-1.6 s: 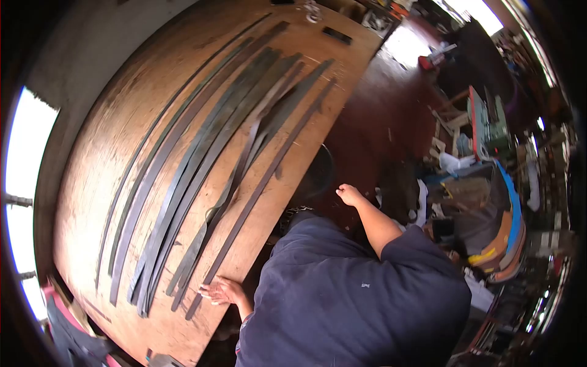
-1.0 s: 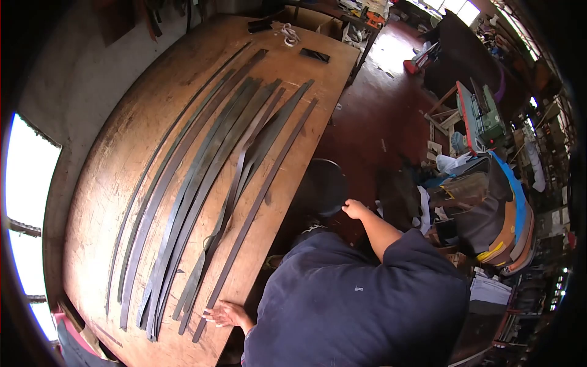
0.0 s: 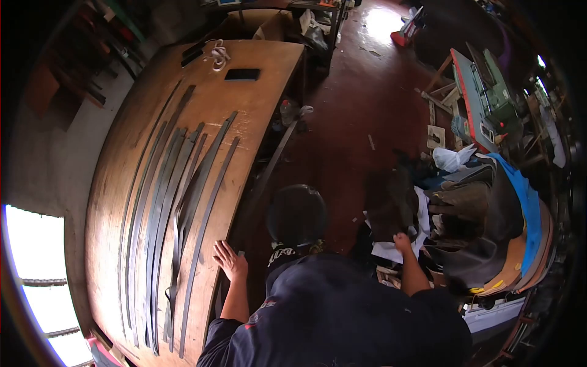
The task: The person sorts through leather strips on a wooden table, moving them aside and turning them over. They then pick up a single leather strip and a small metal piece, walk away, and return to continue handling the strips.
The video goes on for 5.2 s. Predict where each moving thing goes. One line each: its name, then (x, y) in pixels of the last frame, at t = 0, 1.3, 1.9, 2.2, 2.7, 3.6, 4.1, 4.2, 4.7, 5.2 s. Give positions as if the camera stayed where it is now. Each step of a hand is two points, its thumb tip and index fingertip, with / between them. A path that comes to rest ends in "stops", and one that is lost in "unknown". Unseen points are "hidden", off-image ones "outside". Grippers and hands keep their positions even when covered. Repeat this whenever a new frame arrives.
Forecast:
left hand: (241, 255)/(221, 242) (229, 247)/(213, 237) (244, 244)/(218, 244) (274, 194)/(263, 204) (327, 113)/(316, 118) (304, 141)/(297, 150) (340, 251)/(345, 257) (347, 266)/(353, 271) (346, 251)/(351, 251) (256, 302)/(262, 308)
right hand: (392, 236)/(393, 237) (388, 164)/(392, 163) (385, 141)/(389, 146) (382, 102)/(384, 102) (423, 139)/(424, 141) (406, 118)/(409, 119) (304, 97)/(305, 99) (266, 112)/(265, 113) (168, 178)/(164, 175) (160, 180)/(156, 177)

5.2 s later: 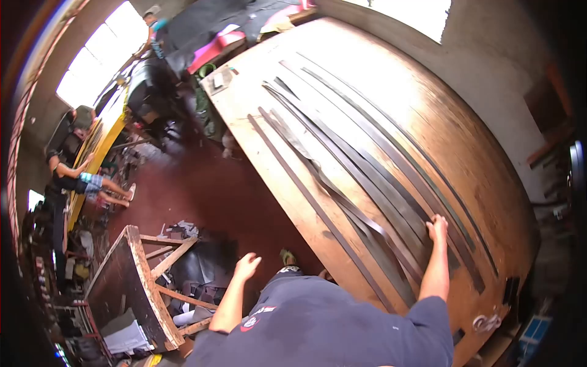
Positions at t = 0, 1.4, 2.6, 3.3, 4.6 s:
dark green leather strip: hidden (291, 115) (298, 227) stops
left hand: (260, 259)/(254, 254) (253, 63)/(253, 60) (294, 107)/(295, 98) (293, 115)/(289, 99) (297, 166)/(292, 148)
right hand: (428, 224)/(434, 221) (374, 269)/(380, 266) (351, 297)/(362, 301) (360, 265)/(373, 264) (412, 286)/(424, 293)

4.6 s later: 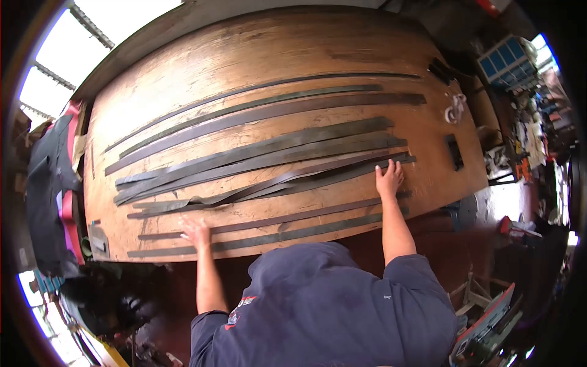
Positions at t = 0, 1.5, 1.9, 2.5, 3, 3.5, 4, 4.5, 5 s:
narrow brown leather strip: (273, 220) (273, 220) (273, 220) (273, 220) (273, 220) (273, 220) (273, 220) (273, 220) (158, 240)
left hand: (203, 220)/(184, 216) (254, 206)/(238, 191) (226, 241)/(206, 240) (174, 247)/(162, 253) (163, 248)/(150, 250) (178, 269)/(167, 271) (218, 301)/(215, 305) (141, 263)/(140, 267) (127, 251)/(129, 263)
right hand: (378, 168)/(391, 159) (371, 177)/(372, 168) (334, 211)/(331, 205) (284, 228)/(280, 217) (107, 286)/(114, 281) outside outside (144, 256)/(138, 251) (146, 237)/(140, 233)

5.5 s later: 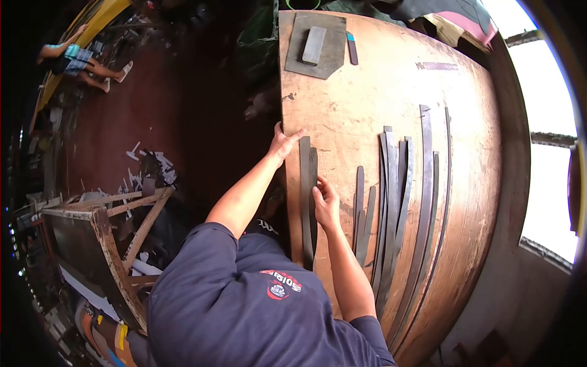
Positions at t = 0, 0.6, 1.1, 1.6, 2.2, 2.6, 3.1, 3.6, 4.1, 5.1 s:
narrow brown leather strip: (314, 229) (306, 246) (306, 249) (306, 249) (306, 250) (306, 250) (306, 251) (307, 252) (307, 254) (308, 257)
right hand: (313, 188)/(315, 176) (307, 178)/(310, 166) stops

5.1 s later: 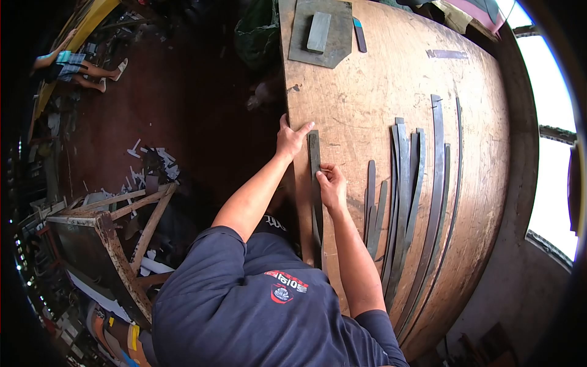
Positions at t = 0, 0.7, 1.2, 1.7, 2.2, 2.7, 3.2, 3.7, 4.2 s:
dark green leather strip: (316, 216) (317, 219) (317, 220) (318, 226) (319, 235) (319, 238) stops
narrow brown leather strip: (317, 253) (319, 255) (319, 257) (321, 265) (326, 272) stops
left hand: (311, 123)/(286, 114) (319, 141)/(282, 122) (322, 156)/(283, 125) stops
right hand: (318, 172)/(319, 165) (317, 171)/(319, 166) (316, 170)/(320, 166) (322, 201)/(329, 188) (321, 207)/(328, 194) (321, 206)/(323, 200) stops

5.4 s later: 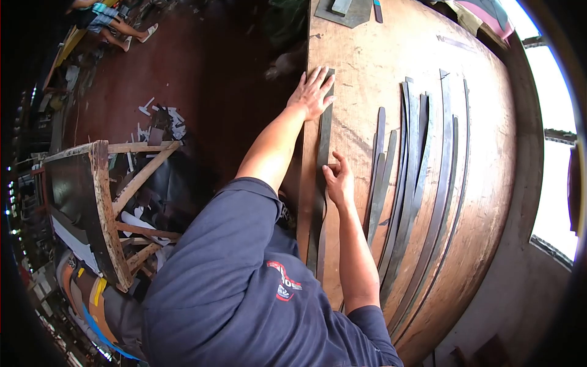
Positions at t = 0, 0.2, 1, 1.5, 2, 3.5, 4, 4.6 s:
dark green leather strip: (321, 183) (320, 185) (320, 188) (320, 189) (320, 195) (318, 218) stops
narrow brown leather strip: (322, 239) (324, 241) (323, 247) (324, 248) hidden (321, 277) stops
right hand: (324, 168)/(333, 153) (325, 169)/(329, 158) (325, 167)/(328, 159) (326, 167)/(328, 159) (327, 166)/(329, 159) (319, 208)/(322, 197) stops

